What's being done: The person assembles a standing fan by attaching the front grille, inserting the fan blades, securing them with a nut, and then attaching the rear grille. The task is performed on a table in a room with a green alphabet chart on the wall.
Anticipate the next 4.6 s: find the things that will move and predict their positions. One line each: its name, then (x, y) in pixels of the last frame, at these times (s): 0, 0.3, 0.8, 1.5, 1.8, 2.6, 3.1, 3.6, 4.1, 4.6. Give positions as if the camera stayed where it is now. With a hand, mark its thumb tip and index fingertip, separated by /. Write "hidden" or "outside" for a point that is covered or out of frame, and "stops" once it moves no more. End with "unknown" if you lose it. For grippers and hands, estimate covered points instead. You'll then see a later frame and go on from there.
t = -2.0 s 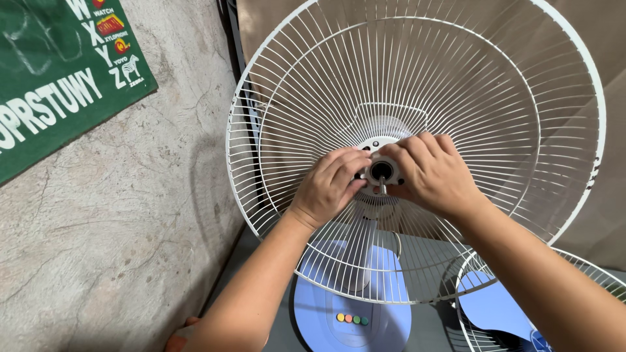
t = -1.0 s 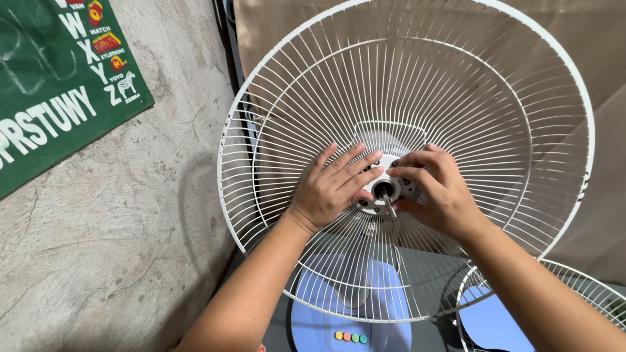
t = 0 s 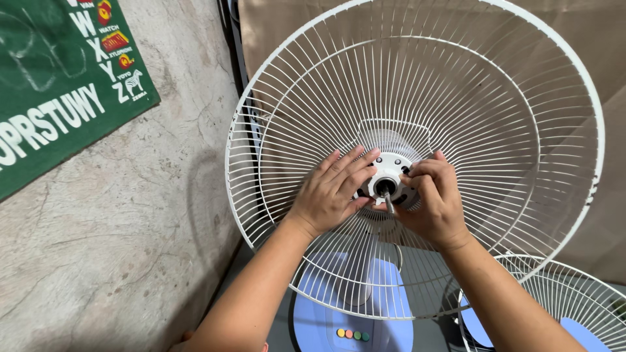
blue three-blade fan propeller: (518, 342) (518, 342) (518, 342) (518, 342) (518, 342) (518, 342) outside outside outside outside
left hand: (373, 200)/(375, 166) (293, 157)/(266, 135) (251, 178)/(239, 160) (250, 176)/(240, 161) (251, 174)/(241, 159) (417, 339)/(436, 327) outside outside/(454, 343) outside outside/(357, 328)
right hand: (380, 201)/(406, 181) (381, 213)/(401, 168) (383, 197)/(372, 166) (366, 198)/(382, 161) (366, 193)/(385, 160) (546, 330)/(543, 312) outside/(545, 336) outside outside outside/(378, 346)

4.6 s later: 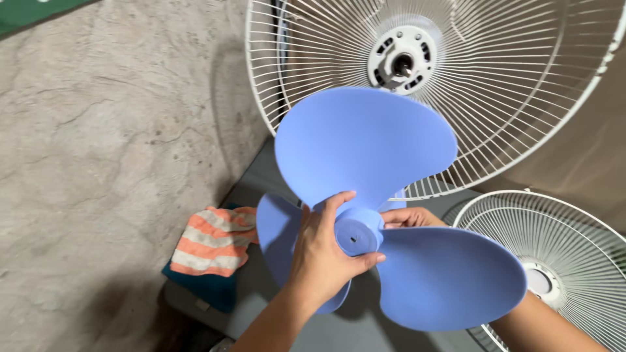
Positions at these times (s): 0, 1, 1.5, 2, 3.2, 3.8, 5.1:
blue three-blade fan propeller: (358, 232) (290, 148) (319, 146) (323, 126) (354, 88) (354, 91) (419, 65)
left hand: (381, 258)/(350, 190) (297, 156)/(279, 126) (336, 172)/(318, 121) (345, 156)/(318, 100) (358, 134)/(364, 64) (359, 137)/(365, 67) (457, 108)/(401, 73)
right hand: (389, 233)/(367, 226) (434, 129)/(421, 122) (424, 106)/(414, 93) (407, 109)/(401, 94) (406, 111)/(409, 99) (409, 109)/(417, 98) (440, 112)/(427, 97)

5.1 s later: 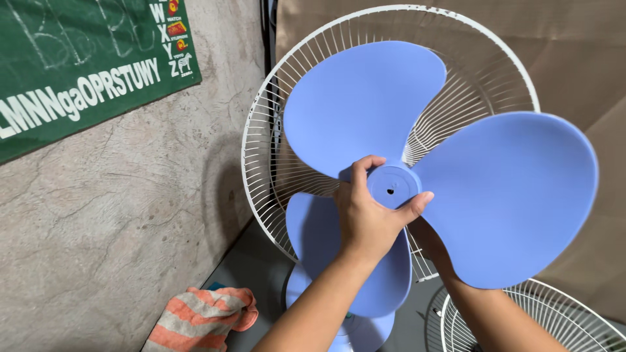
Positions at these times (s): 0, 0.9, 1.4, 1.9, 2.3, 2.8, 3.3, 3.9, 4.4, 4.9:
blue three-blade fan propeller: (392, 187) (399, 185) (352, 173) (368, 175) (365, 178) (378, 186) (377, 181) stops
left hand: (431, 199)/(382, 166) (440, 199)/(386, 163) (371, 167)/(335, 152) (397, 178)/(356, 153) (397, 186)/(354, 158) (414, 197)/(368, 165) (414, 194)/(368, 162) (422, 197)/(370, 161) (410, 194)/(366, 157) (375, 185)/(375, 156)
right hand: (420, 193)/(408, 177) (405, 195)/(386, 189) (417, 189)/(415, 177) (381, 182)/(385, 178) (382, 185)/(384, 190) (393, 190)/(389, 186) (410, 189)/(409, 177) (365, 273)/(360, 248) (420, 207)/(414, 190) (393, 187)/(387, 157)

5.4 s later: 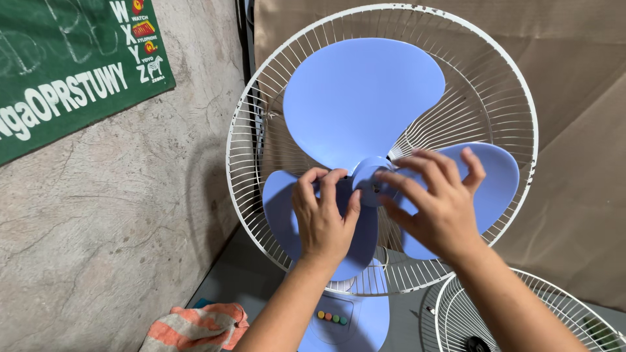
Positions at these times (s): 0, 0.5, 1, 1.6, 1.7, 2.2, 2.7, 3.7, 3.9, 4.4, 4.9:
black round blade cap nut: (476, 345) (476, 345) (476, 345) (476, 345) (476, 345) (486, 347) (473, 337) (410, 215) (398, 198) (373, 189) (375, 186)
left hand: (359, 193)/(344, 171) (377, 199)/(373, 167) (370, 201)/(368, 165) (437, 336)/(470, 318) (434, 344)/(467, 324) outside/(438, 338) outside/(455, 311) (358, 222)/(365, 195) (357, 206)/(362, 188) (359, 206)/(364, 173) (374, 213)/(372, 174)
right hand: (382, 197)/(380, 175) (383, 185)/(379, 181) (380, 188)/(376, 176) (533, 344)/(517, 317) outside/(504, 332) outside/(468, 327) (471, 337)/(443, 301) (440, 220)/(429, 188) (396, 218)/(421, 174) (381, 214)/(377, 176) (382, 220)/(391, 175)

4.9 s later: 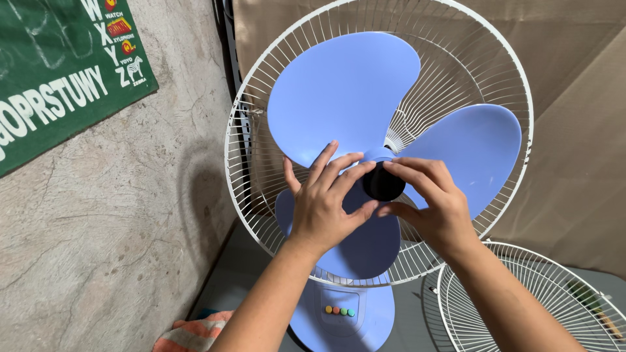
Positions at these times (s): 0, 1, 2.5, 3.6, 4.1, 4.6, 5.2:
right hand: (383, 211)/(389, 167) (396, 202)/(403, 171) (376, 206)/(388, 165) (391, 207)/(376, 169) (379, 213)/(368, 177) (386, 210)/(375, 176) (379, 195)/(390, 164)

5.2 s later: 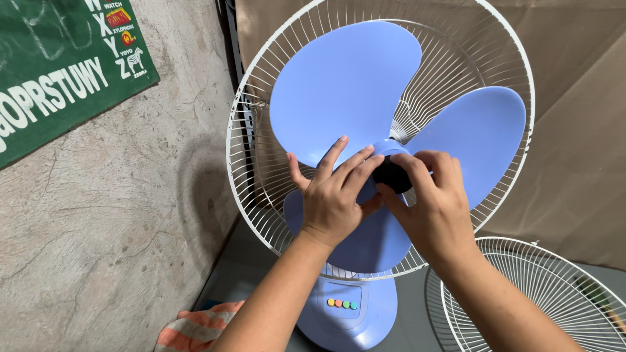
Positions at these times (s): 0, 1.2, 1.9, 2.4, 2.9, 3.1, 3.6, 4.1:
black round blade cap nut: (394, 173) (379, 164) (384, 161) (384, 156) (381, 154) (382, 149) (390, 155) (386, 157)
left hand: (387, 191)/(380, 159) (375, 180)/(366, 142) (360, 282)/(374, 273) (318, 338)/(350, 308) (316, 325)/(346, 303) (315, 310)/(347, 297) (380, 209)/(389, 197) (374, 178)/(394, 132)
right hand: (384, 188)/(395, 156) (383, 191)/(366, 160) (372, 188)/(356, 173) (371, 180)/(353, 173) (374, 176)/(354, 170) (380, 172)/(356, 165) (380, 182)/(374, 158) (396, 182)/(374, 162)

